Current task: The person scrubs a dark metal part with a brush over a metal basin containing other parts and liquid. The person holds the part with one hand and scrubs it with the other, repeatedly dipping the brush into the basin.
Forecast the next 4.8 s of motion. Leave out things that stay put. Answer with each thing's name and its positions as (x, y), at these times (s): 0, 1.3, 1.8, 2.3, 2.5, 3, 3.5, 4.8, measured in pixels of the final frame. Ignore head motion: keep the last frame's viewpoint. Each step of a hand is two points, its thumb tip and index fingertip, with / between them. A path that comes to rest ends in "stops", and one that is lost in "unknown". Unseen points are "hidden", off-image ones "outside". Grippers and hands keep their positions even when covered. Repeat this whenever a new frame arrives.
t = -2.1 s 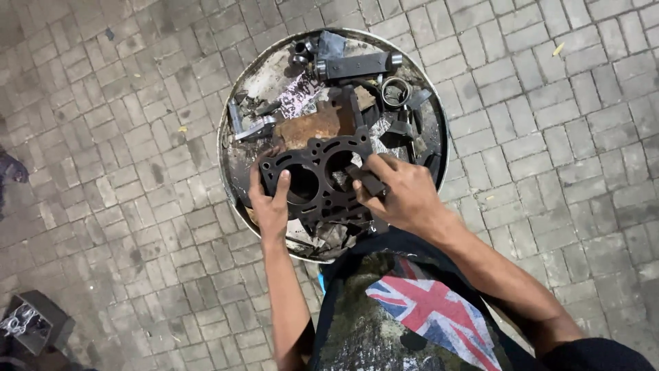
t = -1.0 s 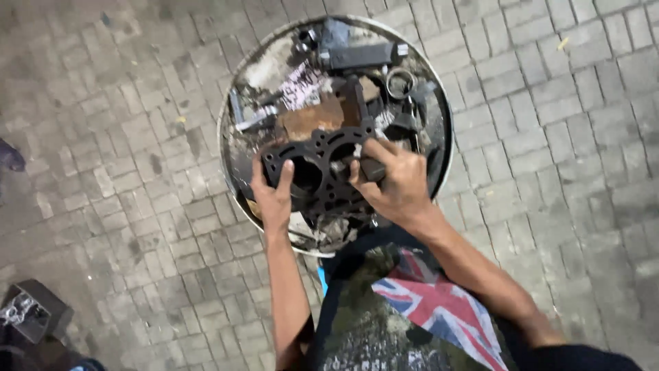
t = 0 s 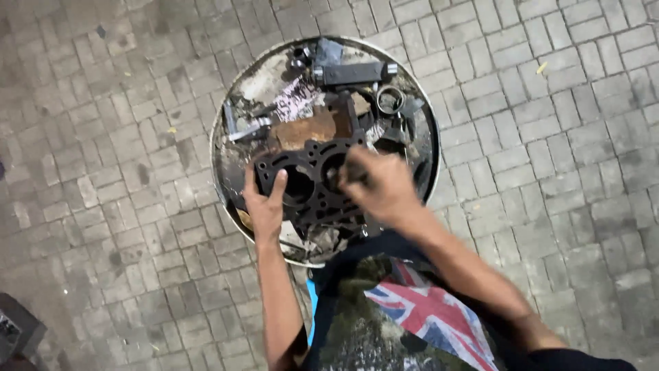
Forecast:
dark long-handled scrub brush: (353, 173) (366, 164) (353, 168) (351, 180) (372, 167) (345, 176) (350, 177) (349, 164)

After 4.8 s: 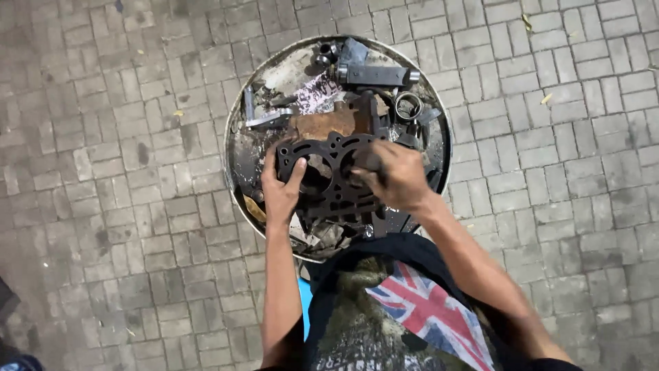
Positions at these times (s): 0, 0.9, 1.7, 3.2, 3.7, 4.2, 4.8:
dark long-handled scrub brush: (366, 161) (362, 158) (353, 165) (368, 171) (374, 171) (366, 166) (364, 163)
left hand: (301, 156)/(287, 135) (291, 152)/(284, 139) (295, 149)/(283, 137) (280, 155)/(274, 144) (279, 156)/(280, 140) (291, 151)/(284, 138) (289, 150)/(283, 136)
right hand: (363, 172)/(366, 158) (356, 170)/(364, 155) (349, 170)/(354, 160) (358, 180)/(360, 173) (361, 176)/(361, 168) (354, 172)/(356, 159) (357, 170)/(358, 156)

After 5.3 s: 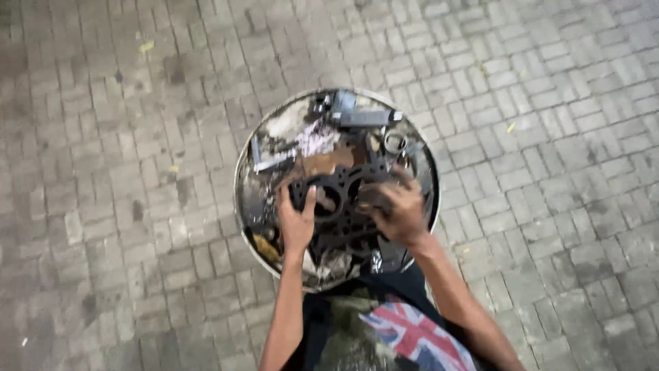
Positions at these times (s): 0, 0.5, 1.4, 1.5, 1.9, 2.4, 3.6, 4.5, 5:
dark long-handled scrub brush: (374, 198) (376, 193) (371, 186) (365, 181) (392, 192) (428, 192) (370, 178) (357, 181) (368, 187)
right hand: (362, 199)/(369, 186) (364, 200)/(368, 184) (357, 190)/(367, 181) (351, 193)/(360, 181) (401, 195)/(396, 188) (441, 186)/(449, 172) (373, 163)/(371, 195) (360, 165)/(352, 180) (362, 172)/(362, 201)

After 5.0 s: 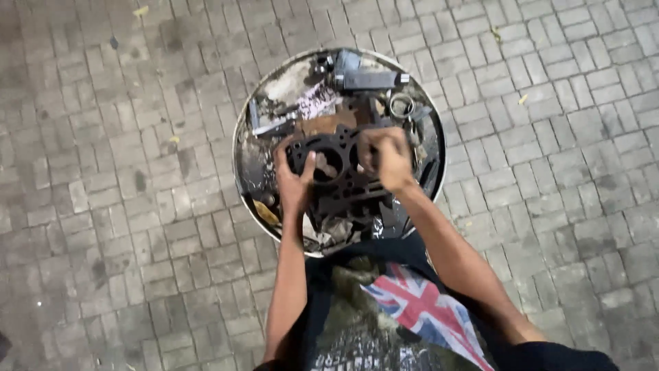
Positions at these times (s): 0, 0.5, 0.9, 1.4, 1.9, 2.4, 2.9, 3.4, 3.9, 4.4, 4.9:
dark rusty two-cylinder engine block: (346, 158) (348, 163) (347, 155) (348, 163) (347, 162) (345, 154) (344, 149) (346, 144) (347, 147) (345, 154) (348, 153)
dark long-handled scrub brush: (373, 153) (367, 144) (383, 143) (367, 153) (416, 129) (389, 146) (391, 161) (401, 131) (387, 157) stops
right hand: (367, 137)/(365, 167) (362, 132)/(355, 145) (372, 142)/(356, 150) (366, 143)/(364, 167) (478, 109)/(454, 116) (387, 158)/(388, 140) (390, 174)/(387, 157) (407, 143)/(398, 128) (381, 161)/(374, 153) (382, 178)/(368, 162) (391, 169)/(383, 165)

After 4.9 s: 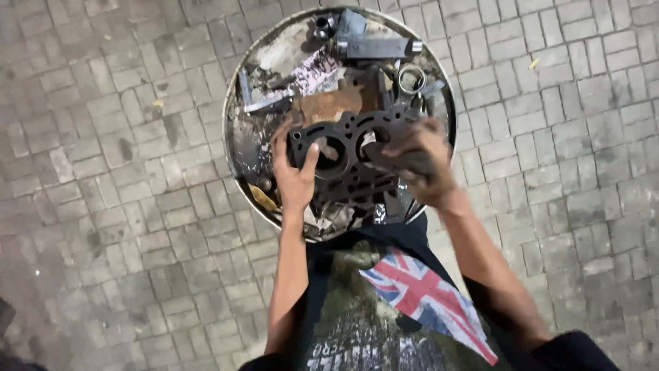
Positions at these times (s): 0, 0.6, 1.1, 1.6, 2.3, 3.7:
dark rusty two-cylinder engine block: (351, 145) (349, 153) stops
dark long-handled scrub brush: (397, 160) (401, 161) (387, 157) (391, 159) (388, 158) (383, 150)
right hand: (402, 176)/(391, 165) (399, 175)/(393, 160) (376, 162)/(378, 152) (378, 163)/(378, 158) (382, 167)/(378, 154) (375, 157)/(377, 153)

